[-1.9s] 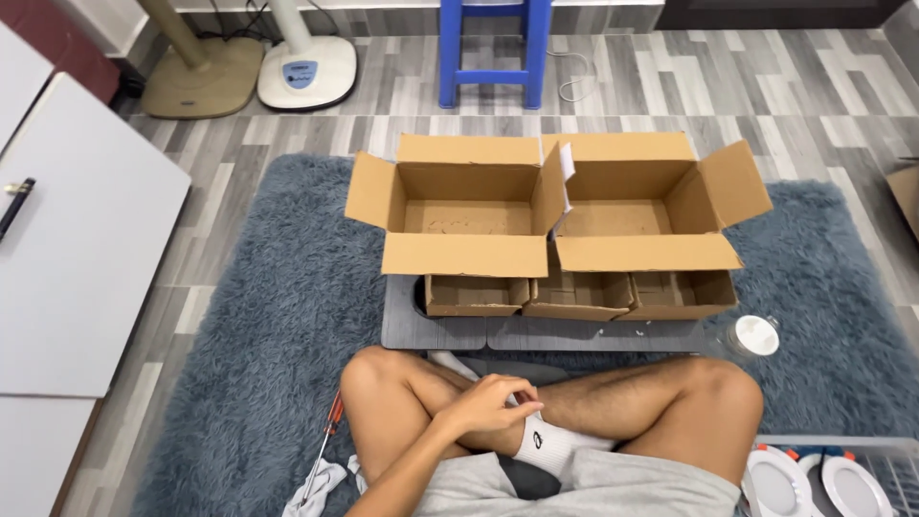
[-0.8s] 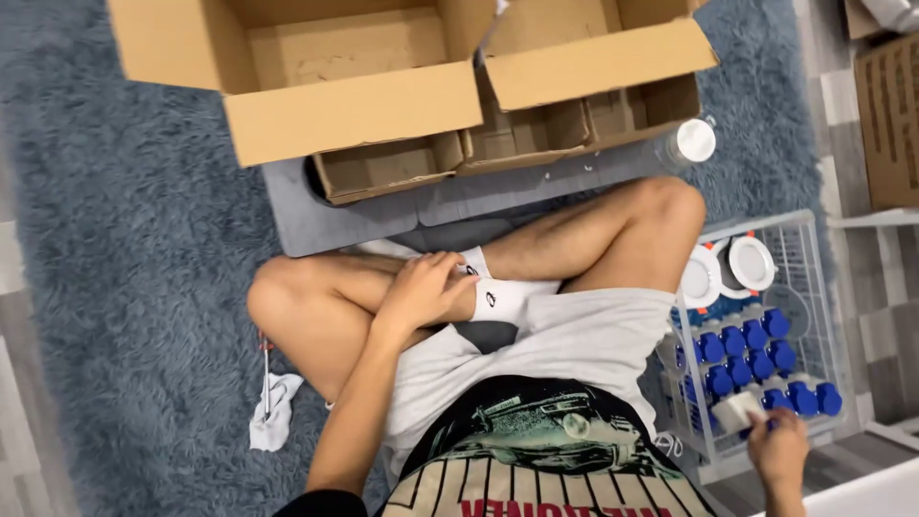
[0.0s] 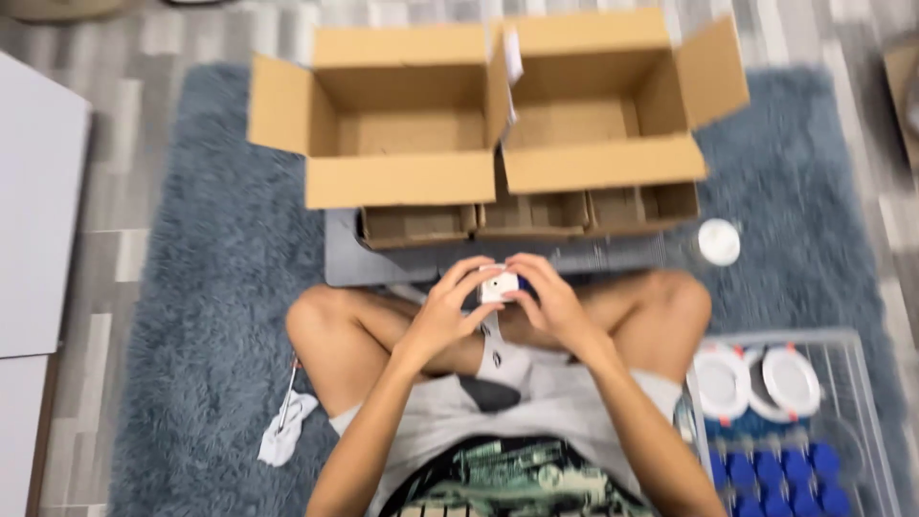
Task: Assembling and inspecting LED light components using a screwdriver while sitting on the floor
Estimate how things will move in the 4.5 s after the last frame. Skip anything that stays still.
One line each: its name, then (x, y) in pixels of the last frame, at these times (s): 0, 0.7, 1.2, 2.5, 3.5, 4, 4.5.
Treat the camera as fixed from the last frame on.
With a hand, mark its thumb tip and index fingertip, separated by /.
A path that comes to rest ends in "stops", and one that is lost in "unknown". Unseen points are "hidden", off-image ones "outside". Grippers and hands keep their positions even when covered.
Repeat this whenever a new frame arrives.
white and blue electrical socket: (501, 286) (491, 272) stops
left hand: (499, 303)/(501, 272) (486, 276)/(493, 261) (504, 265)/(477, 267) (501, 264)/(480, 266) (488, 271)/(488, 257) (504, 259)/(474, 268) (491, 266)/(481, 259)
right hand: (510, 288)/(509, 266) (495, 289)/(493, 256) stops

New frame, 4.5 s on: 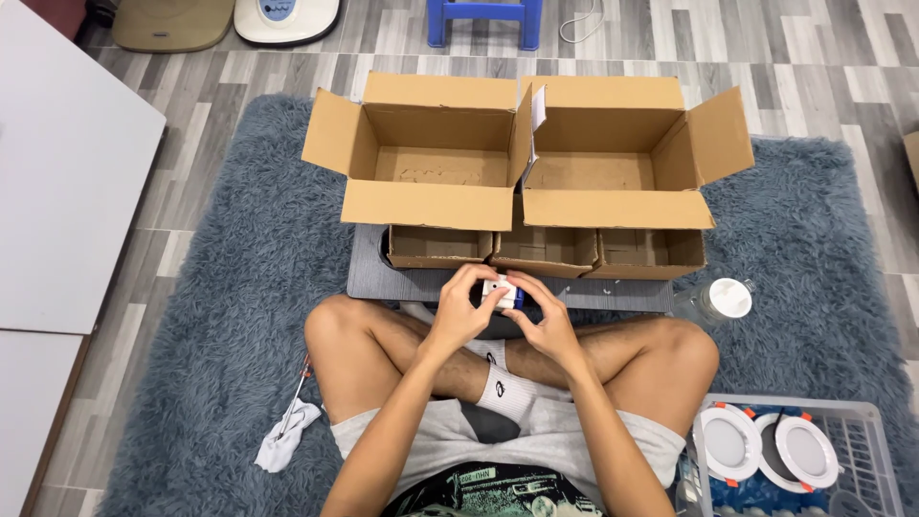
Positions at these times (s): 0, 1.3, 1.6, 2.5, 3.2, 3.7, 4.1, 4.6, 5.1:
orange-handled screwdriver: (296, 385) (296, 385) (296, 385) (303, 374) (244, 349) (513, 376) (595, 365) (589, 348) (589, 340)
left hand: (506, 290)/(498, 283) (529, 258)/(521, 255) (478, 261)/(479, 261) (317, 381)/(305, 374) (268, 349)/(246, 340) (512, 382)/(514, 374) (502, 329)/(502, 306) (504, 308)/(511, 285) (502, 314)/(505, 289)
right hand: (504, 309)/(507, 278) (501, 308)/(507, 278) (497, 311)/(504, 280) (520, 347)/(544, 311) (507, 376)/(505, 353) (533, 399)/(533, 367) (629, 383)/(624, 369) (633, 359)/(627, 348) (632, 348)/(626, 338)

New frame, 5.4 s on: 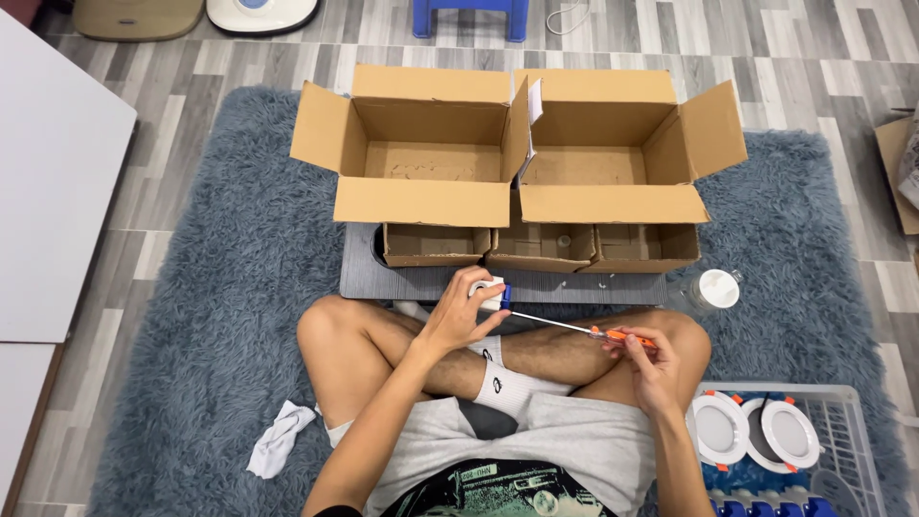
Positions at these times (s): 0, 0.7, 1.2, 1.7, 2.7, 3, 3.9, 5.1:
right hand: (632, 338)/(627, 329) (629, 328)/(618, 323) (616, 331)/(607, 319) (613, 335)/(615, 321) (616, 325)/(610, 320) (608, 336)/(610, 319) (623, 316)/(611, 312) (621, 316)/(608, 314)

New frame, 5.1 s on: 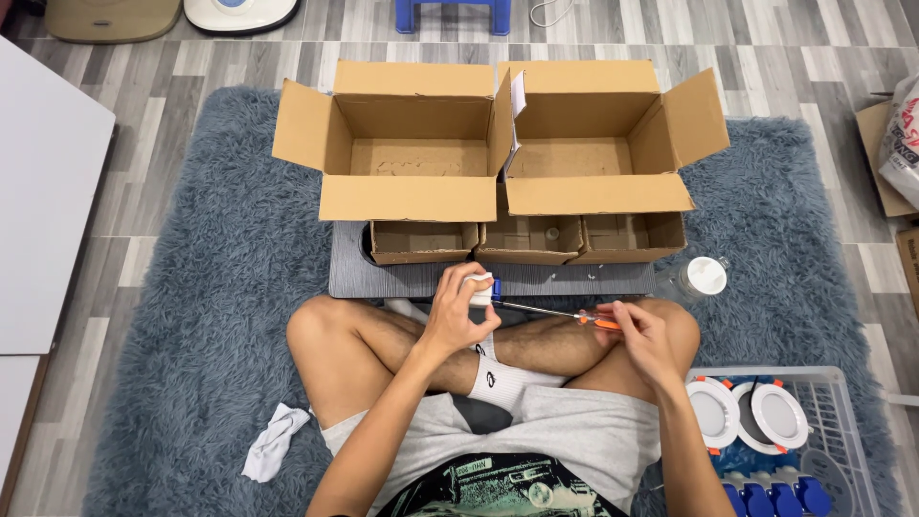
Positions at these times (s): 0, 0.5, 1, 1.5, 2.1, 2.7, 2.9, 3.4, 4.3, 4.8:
right hand: (611, 310)/(599, 308) (605, 322)/(605, 310) (610, 323)/(612, 307) (611, 313)/(610, 303) (611, 316)/(611, 301) (611, 316)/(613, 297) (608, 317)/(609, 300) (615, 316)/(614, 299) (610, 324)/(607, 313) (606, 332)/(605, 314)

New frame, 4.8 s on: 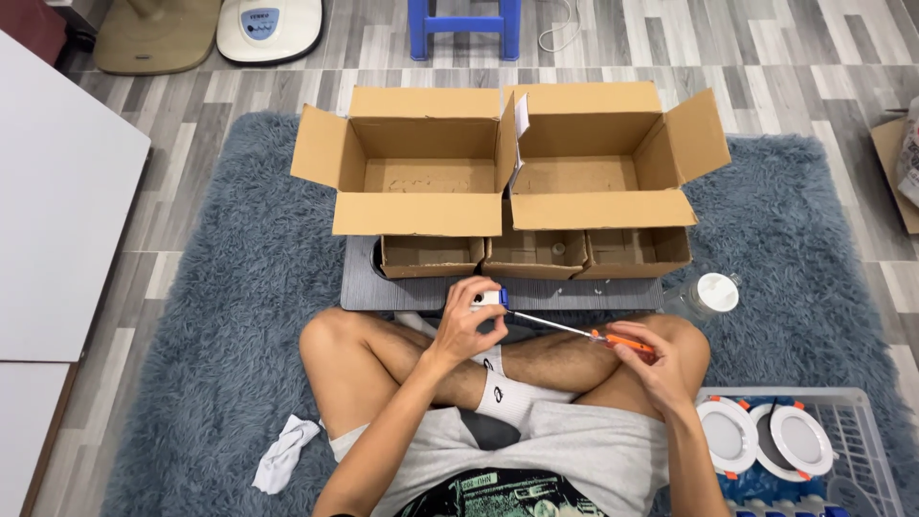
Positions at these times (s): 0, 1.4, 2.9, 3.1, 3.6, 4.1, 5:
left hand: (499, 315)/(503, 313) (500, 315)/(502, 315) (504, 308)/(511, 304) (500, 308)/(506, 305) (440, 255)/(442, 246) (501, 316)/(503, 282) (500, 322)/(498, 311)
right hand: (614, 350)/(613, 332) (617, 331)/(614, 318) (620, 348)/(620, 333) (625, 347)/(625, 333) (629, 346)/(627, 329) (625, 348)/(619, 328) (633, 335)/(621, 329)

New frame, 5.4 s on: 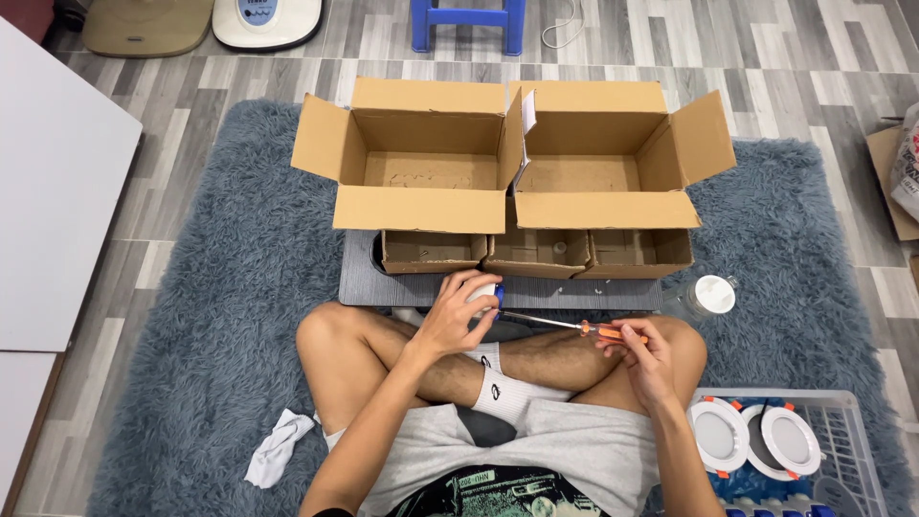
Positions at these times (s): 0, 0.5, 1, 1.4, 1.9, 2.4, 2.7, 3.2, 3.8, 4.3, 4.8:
right hand: (628, 328)/(615, 321) (630, 326)/(617, 320) (627, 325)/(614, 318) (610, 334)/(605, 321) (611, 324)/(599, 321) (608, 324)/(599, 316) (610, 328)/(607, 320) (611, 321)/(602, 322) (612, 319)/(598, 317) (600, 334)/(604, 320) (600, 335)/(604, 316)

